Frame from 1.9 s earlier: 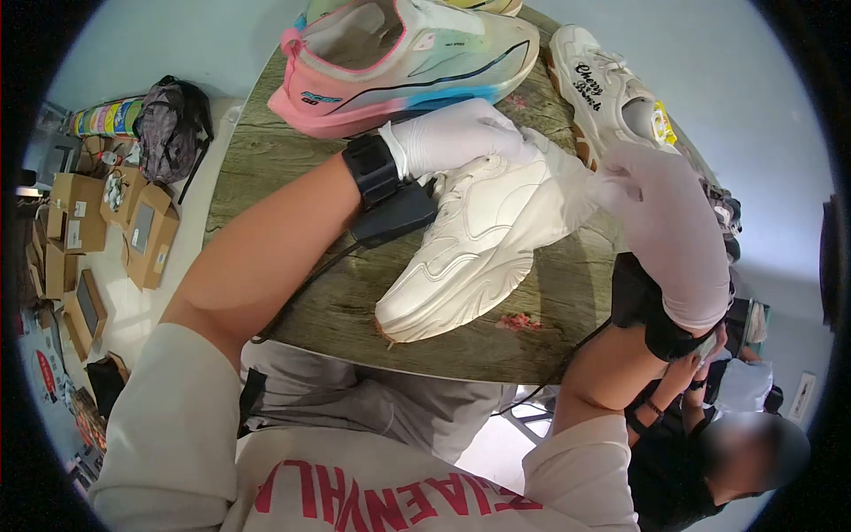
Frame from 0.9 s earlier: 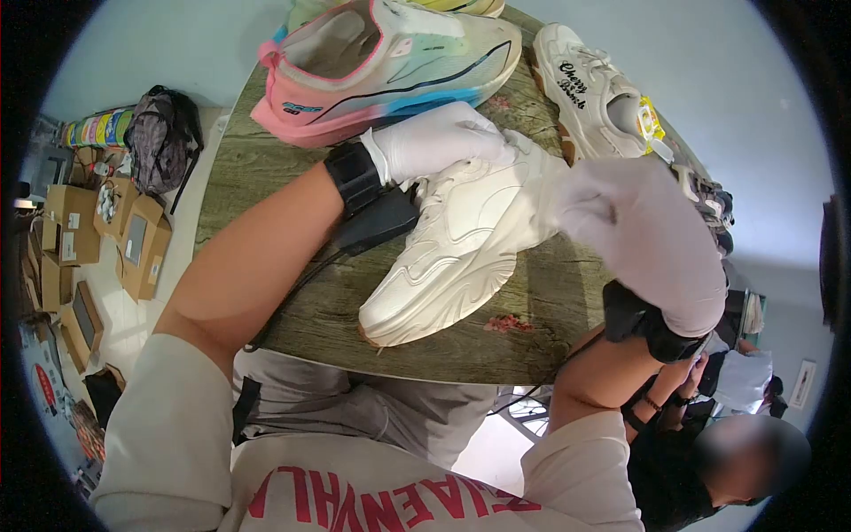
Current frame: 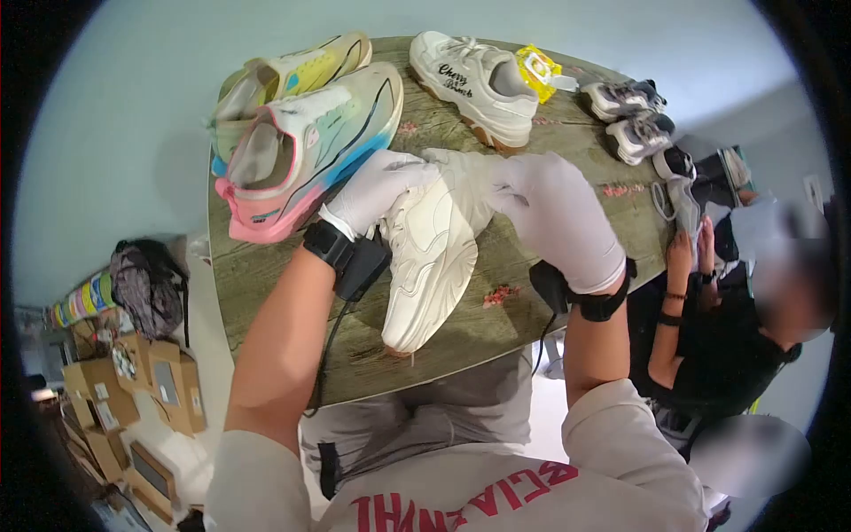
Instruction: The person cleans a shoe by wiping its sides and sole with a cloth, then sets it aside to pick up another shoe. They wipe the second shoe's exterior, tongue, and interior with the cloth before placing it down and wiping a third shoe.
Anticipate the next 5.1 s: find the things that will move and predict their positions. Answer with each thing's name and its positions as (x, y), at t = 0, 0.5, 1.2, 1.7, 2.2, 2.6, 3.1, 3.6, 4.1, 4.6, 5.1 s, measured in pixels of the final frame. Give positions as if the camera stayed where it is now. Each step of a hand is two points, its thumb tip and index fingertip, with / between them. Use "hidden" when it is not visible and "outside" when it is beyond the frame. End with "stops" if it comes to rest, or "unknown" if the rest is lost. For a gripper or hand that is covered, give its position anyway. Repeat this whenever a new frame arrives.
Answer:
white sneaker with black lettering: (431, 250) (436, 242) (432, 247) (430, 247) (435, 238) (566, 226) (468, 250) (469, 239) (461, 241) (400, 246) (420, 243)
white cleaning wipe: (468, 181) (513, 138) (471, 205) (471, 207) (550, 133) (556, 116) (559, 122) (553, 135) (554, 135) (542, 141) (496, 165)
left hand: (433, 172)/(437, 186) (437, 174)/(443, 180) (438, 176)/(439, 183) (439, 178)/(443, 183) (433, 184)/(443, 178) (560, 271)/(548, 216) (442, 335)/(432, 287) (455, 279)/(435, 246) (475, 315)/(441, 299) (408, 179)/(376, 154) (432, 186)/(422, 163)
right hand: (499, 194)/(504, 190) (524, 136)/(528, 129) (492, 220)/(499, 219) (499, 227)/(499, 224) (569, 124)/(562, 124) (570, 113)/(561, 101) (574, 117)/(560, 105) (569, 119)/(552, 115) (564, 122)/(547, 120) (553, 123)/(529, 110) (499, 148)/(482, 146)

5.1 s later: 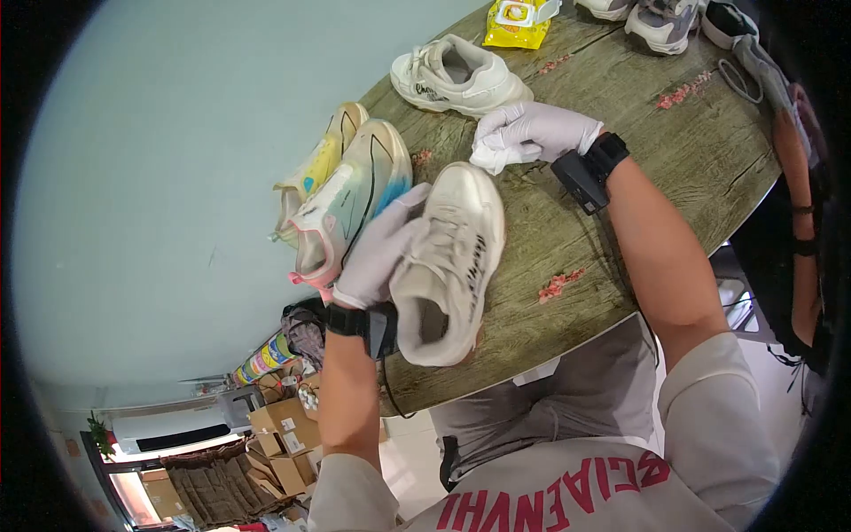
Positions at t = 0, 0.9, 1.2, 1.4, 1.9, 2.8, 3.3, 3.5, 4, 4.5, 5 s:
white cleaning wipe: (497, 156) (503, 145) (467, 148) (460, 161) (465, 156) (469, 224) (466, 221) (458, 187) (458, 191) (462, 193) (465, 201)
left hand: (426, 217)/(432, 191) (441, 199)/(477, 164) (431, 189)/(475, 159) (430, 192)/(465, 161) (430, 191)/(458, 164) (401, 187)/(433, 159) (406, 187)/(435, 160) stops
right hand: (487, 139)/(475, 145) (496, 132)/(482, 136) (467, 130)/(454, 133) (455, 164)/(457, 164) (461, 162)/(455, 162) (483, 226)/(476, 225) (487, 231)/(475, 227) (475, 198)/(466, 190) (475, 201)/(469, 196) (475, 208)/(466, 197) (476, 206)/(472, 202)

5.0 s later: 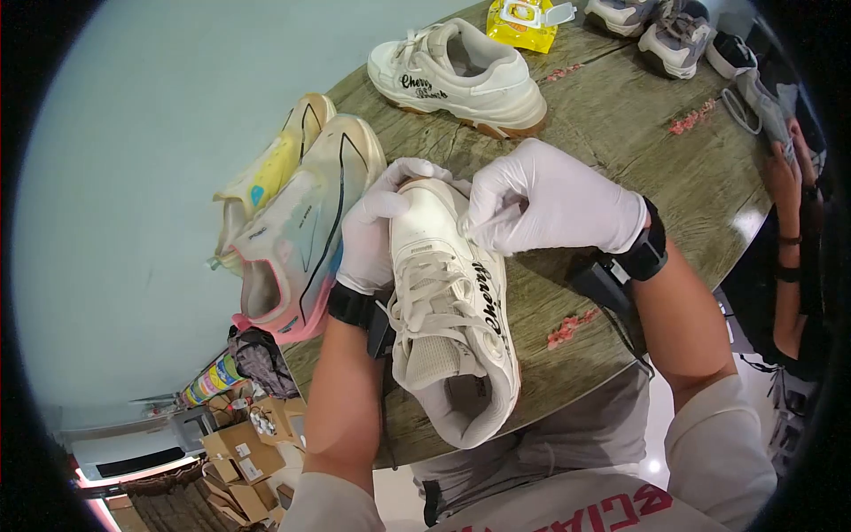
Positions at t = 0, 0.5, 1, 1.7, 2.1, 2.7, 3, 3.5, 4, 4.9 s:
white cleaning wipe: (475, 230) (471, 247) (482, 264) (476, 213) (480, 187) (481, 191) (476, 193) (466, 178) (478, 174) (508, 181)
right hand: (490, 238)/(484, 232) (491, 258)/(483, 248) (501, 277)/(493, 268) (483, 247)/(470, 222) (485, 204)/(461, 177) (484, 178)/(466, 190) (484, 160)/(464, 176) (488, 186)/(448, 165) (481, 156)/(485, 176) (526, 171)/(537, 174)

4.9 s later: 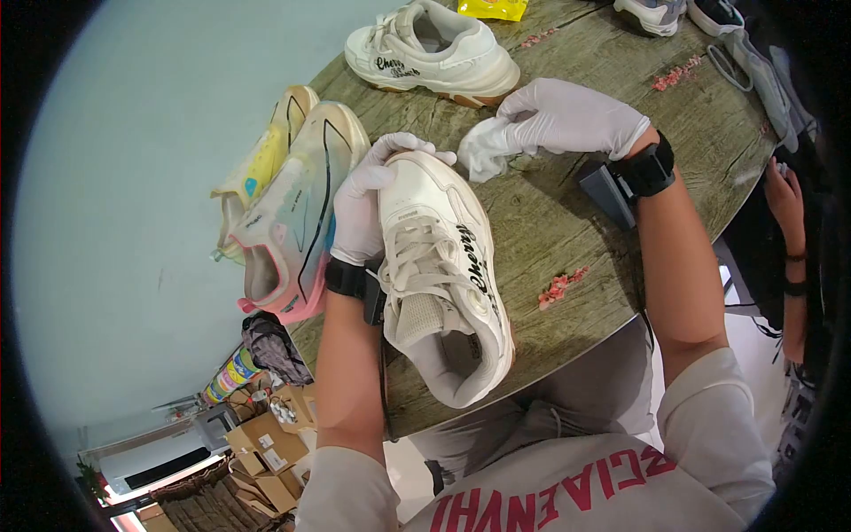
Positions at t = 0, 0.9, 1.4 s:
white cleaning wipe: (487, 148) (467, 118) (449, 144)
left hand: (386, 175)/(415, 142) (407, 171)/(418, 124) (415, 171)/(426, 140)
right hand: (503, 136)/(517, 138) (470, 98)/(481, 109) (456, 92)/(447, 112)

